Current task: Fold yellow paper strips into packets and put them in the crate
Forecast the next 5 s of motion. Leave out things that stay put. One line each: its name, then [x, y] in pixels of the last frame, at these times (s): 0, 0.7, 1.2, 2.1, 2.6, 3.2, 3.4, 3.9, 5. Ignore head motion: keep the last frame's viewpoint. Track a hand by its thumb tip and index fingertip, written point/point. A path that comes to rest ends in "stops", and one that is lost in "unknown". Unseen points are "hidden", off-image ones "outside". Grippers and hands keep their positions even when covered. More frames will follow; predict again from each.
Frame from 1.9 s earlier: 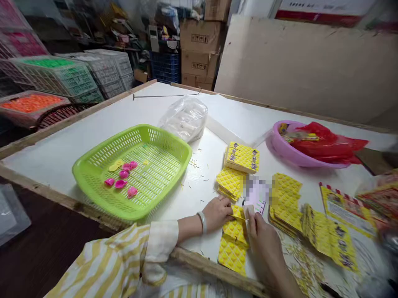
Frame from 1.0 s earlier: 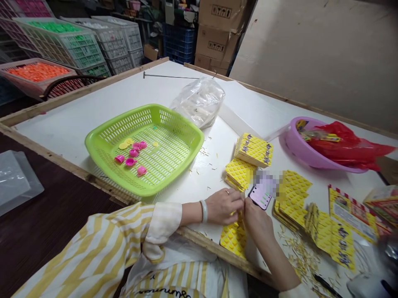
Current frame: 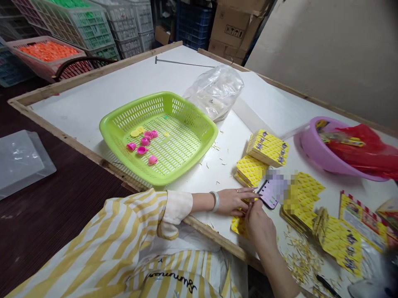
yellow patterned paper strip: [240, 222] [238, 221] [237, 222] [245, 222] [245, 222] [246, 220] [247, 221] [247, 221] [250, 225]
yellow printed slotted strip: [250, 209] [251, 218] [250, 221] [249, 223] [248, 221] [248, 219] [249, 219] [248, 220] [251, 221]
left hand: [243, 215]/[244, 212] [244, 216]/[245, 215] [242, 219]/[241, 218] [238, 223]/[251, 217] [243, 220]/[249, 219] [242, 222]/[245, 220] [242, 221]/[244, 219] [243, 222]/[245, 221] [243, 218]/[249, 222]
right hand: [251, 205]/[250, 207] [248, 224]/[252, 215] [248, 225]/[256, 212] [255, 232]/[251, 220] [253, 233]/[250, 225] [254, 232]/[251, 223] [257, 228]/[256, 220] [253, 229]/[247, 224] [257, 230]/[256, 225]

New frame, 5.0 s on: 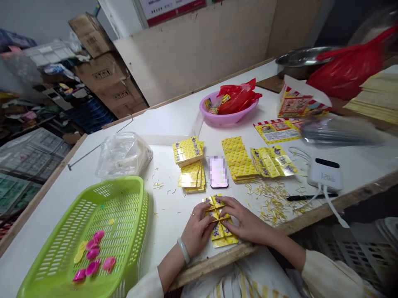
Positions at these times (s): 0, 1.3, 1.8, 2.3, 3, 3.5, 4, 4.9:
yellow patterned paper strip: [238, 156] [238, 156] [238, 156] [238, 156] [237, 154] [237, 162] [210, 203] [210, 212]
left hand: [213, 222]/[218, 220] [206, 171]/[211, 159] [206, 172]/[210, 156] [193, 192]/[196, 184] [188, 195]/[190, 186] [185, 193]/[187, 185] [199, 188]/[190, 172] [198, 202]/[196, 187]

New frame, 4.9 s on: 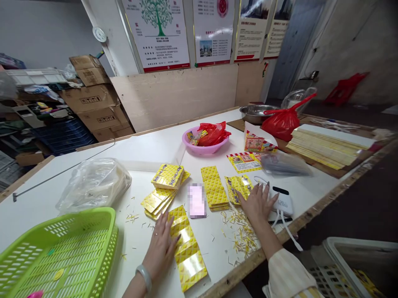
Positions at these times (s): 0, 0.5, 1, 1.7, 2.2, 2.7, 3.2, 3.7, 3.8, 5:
yellow patterned paper strip: [186, 246] [187, 255] [177, 243] [177, 243] [177, 243] [177, 243] [184, 256] [184, 259] [185, 259] [184, 255]
yellow printed slotted strip: [241, 189] [234, 190] [195, 223] [178, 260] [180, 259] [198, 247] [202, 236] [196, 247] stops
left hand: [174, 235]/[174, 217] [179, 230]/[181, 211] [186, 218]/[191, 208] [172, 249]/[192, 239] [170, 250]/[182, 249] [192, 252]/[195, 238] [183, 233]/[181, 230] [181, 236]/[182, 232] [181, 236]/[182, 232] [155, 234]/[158, 218]
right hand: [240, 188]/[257, 182] [245, 190]/[244, 187] [199, 227]/[194, 217] [190, 262]/[186, 248] [185, 275]/[197, 244] [201, 248]/[199, 246] [197, 220]/[202, 226] [190, 229]/[197, 236] stops

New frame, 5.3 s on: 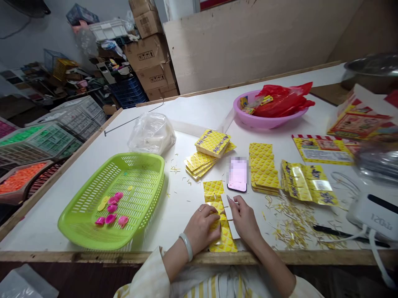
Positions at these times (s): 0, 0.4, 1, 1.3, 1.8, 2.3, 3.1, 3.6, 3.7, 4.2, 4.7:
left hand: [220, 227]/[224, 221] [218, 225]/[223, 219] [218, 222]/[224, 222] [218, 224]/[223, 222] [217, 226]/[223, 222] [217, 224]/[224, 225] [219, 217]/[221, 221] [219, 214]/[219, 218] [220, 218]/[220, 220] [211, 202]/[213, 205] [221, 209]/[218, 192]
right hand: [230, 199]/[233, 208] [230, 199]/[233, 208] [229, 199]/[232, 208] [229, 199]/[232, 207] [230, 198]/[232, 207] [229, 198]/[232, 207] [229, 199]/[232, 207] [230, 199]/[232, 207] [230, 199]/[233, 207] [230, 199]/[234, 207] [239, 195]/[239, 202]

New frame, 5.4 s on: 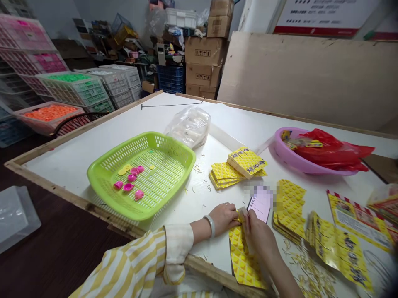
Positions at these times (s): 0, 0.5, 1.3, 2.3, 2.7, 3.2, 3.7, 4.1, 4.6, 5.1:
yellow patterned paper strip: [243, 252] [244, 253] [245, 256] [238, 244] [236, 242] [233, 244] stops
yellow printed slotted strip: [245, 223] [244, 224] [245, 226] [241, 217] [245, 232] [245, 231] [246, 230] [245, 231] stops
left hand: [241, 224]/[237, 222] [239, 224]/[237, 222] [247, 262]/[236, 236] [238, 235]/[239, 230] [237, 234]/[241, 232] [238, 237]/[235, 239] [238, 224]/[240, 220] [239, 224]/[240, 223] [240, 225]/[242, 221] [238, 234]/[247, 227]
right hand: [244, 215]/[245, 221] [241, 214]/[243, 220] [240, 213]/[241, 216] [241, 216]/[244, 209] [238, 246]/[255, 238] [242, 246]/[240, 243] [243, 247]/[240, 242] [245, 245]/[244, 240] [244, 246]/[242, 241] [242, 246]/[239, 244]

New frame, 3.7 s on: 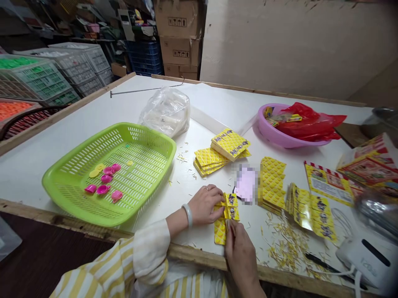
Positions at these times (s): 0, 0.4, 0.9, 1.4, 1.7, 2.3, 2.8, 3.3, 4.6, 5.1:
yellow patterned paper strip: [220, 223] [219, 225] [220, 224] [220, 225] [221, 224] [223, 222] [225, 223] [224, 223] [233, 219] outside
yellow printed slotted strip: [231, 212] [230, 212] [231, 212] [230, 215] [229, 217] [228, 219] [225, 218] [225, 218] [234, 214] outside
left hand: [222, 208]/[225, 204] [223, 207]/[226, 206] [225, 208]/[227, 203] [224, 217]/[232, 209] [222, 218]/[232, 209] [221, 227]/[235, 206] [222, 227]/[224, 218] [220, 225]/[222, 221] [224, 218]/[229, 212] unknown
right hand: [228, 228]/[225, 224] [230, 226]/[230, 221] [229, 227]/[227, 222] [227, 228]/[225, 226] [224, 233]/[225, 224] [232, 232]/[229, 219] [230, 228]/[224, 218] [231, 226]/[225, 223] [242, 228]/[235, 221] outside

